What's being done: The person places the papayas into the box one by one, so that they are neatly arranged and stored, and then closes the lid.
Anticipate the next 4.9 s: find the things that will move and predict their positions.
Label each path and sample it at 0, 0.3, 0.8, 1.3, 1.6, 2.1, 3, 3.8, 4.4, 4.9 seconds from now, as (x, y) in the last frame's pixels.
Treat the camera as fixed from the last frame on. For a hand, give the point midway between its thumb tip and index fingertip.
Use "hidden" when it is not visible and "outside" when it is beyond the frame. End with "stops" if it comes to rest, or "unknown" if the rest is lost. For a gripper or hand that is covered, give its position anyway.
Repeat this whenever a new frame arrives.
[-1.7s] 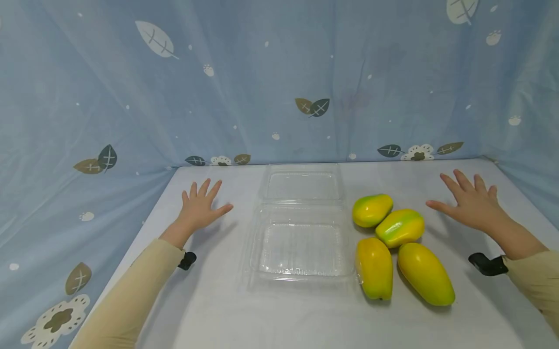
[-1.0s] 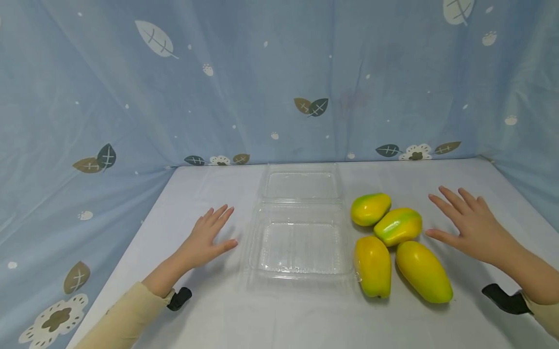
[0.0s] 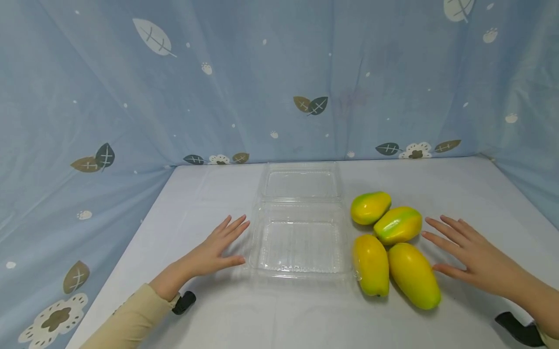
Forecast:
yellow-green papaya: (415, 276) (409, 276) (406, 274) (406, 275) (406, 276) (414, 271) (416, 241) (404, 223) (396, 199) (387, 183)
right hand: (426, 254) (421, 265) (411, 276) (406, 283) (405, 282) (416, 277) (421, 247) (408, 228) (399, 203) (389, 186)

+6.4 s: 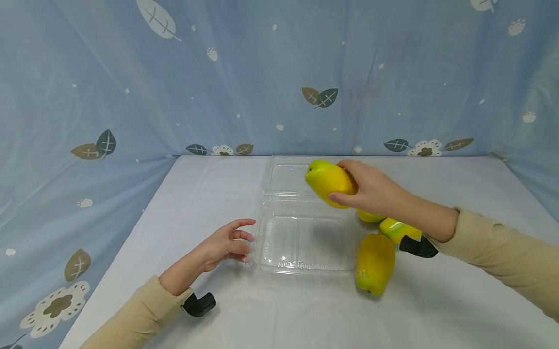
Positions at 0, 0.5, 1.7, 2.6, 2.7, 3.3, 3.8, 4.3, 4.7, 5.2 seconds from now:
yellow-green papaya: (332, 184) (310, 193) (282, 216) stops
right hand: (331, 184) (310, 193) (280, 216) (279, 218) (279, 218) (279, 218) (278, 216) (279, 217) (280, 216) (302, 193)

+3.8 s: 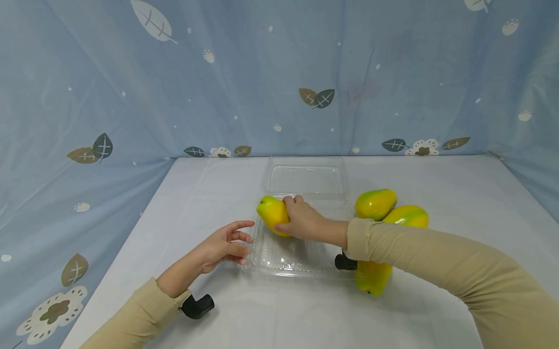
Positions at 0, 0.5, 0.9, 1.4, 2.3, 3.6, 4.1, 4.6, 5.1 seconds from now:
yellow-green papaya: (373, 272) (373, 272) (373, 272) (373, 272) (373, 272) (387, 280) (396, 282) (399, 271) (394, 241)
right hand: (277, 218) (277, 218) (278, 217) (300, 194) (352, 229) (386, 284) (396, 287) (398, 275) (395, 243)

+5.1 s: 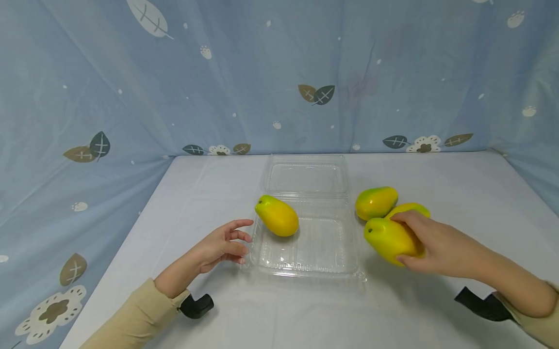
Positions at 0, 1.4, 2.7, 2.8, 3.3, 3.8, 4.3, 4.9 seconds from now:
yellow-green papaya: (394, 241) (338, 207) (320, 219) (320, 219) (322, 221) stops
green-striped yellow papaya: (410, 212) (410, 212) (410, 212) (410, 212) (410, 212) (410, 212) (410, 212) (401, 224)
right hand: (395, 242) (339, 206) (318, 217) (318, 218) (320, 218) (323, 216) (358, 203) (396, 222)

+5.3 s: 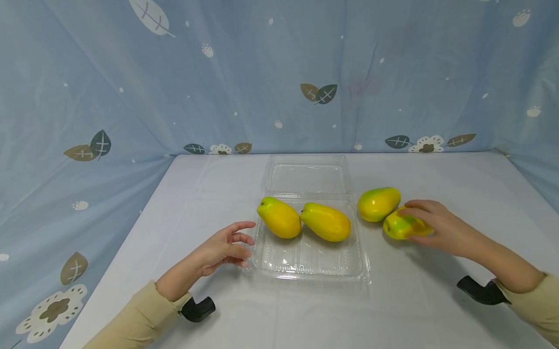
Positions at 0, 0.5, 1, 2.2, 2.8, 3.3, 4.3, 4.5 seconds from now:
green-striped yellow papaya: (407, 224) (410, 223) (413, 221) (425, 209) (401, 207) (373, 206) (322, 213) (314, 215)
right hand: (408, 230) (412, 228) (409, 227) (428, 214) (401, 208) (372, 205) (317, 207) (308, 212)

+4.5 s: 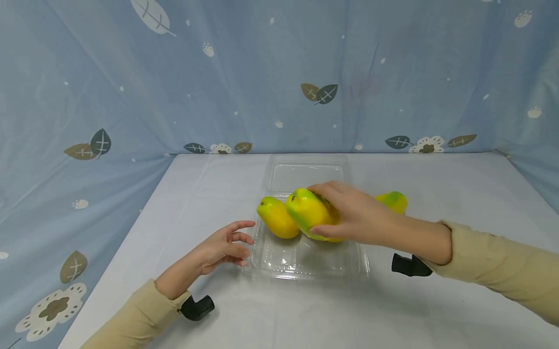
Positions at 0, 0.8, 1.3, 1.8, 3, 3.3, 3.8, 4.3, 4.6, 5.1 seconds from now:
green-striped yellow papaya: (314, 215) (287, 228) (283, 243) (277, 250) stops
right hand: (308, 212) (283, 228) (276, 243) (270, 250) (268, 250) (284, 232) (322, 205) (369, 183) (386, 177) (398, 181)

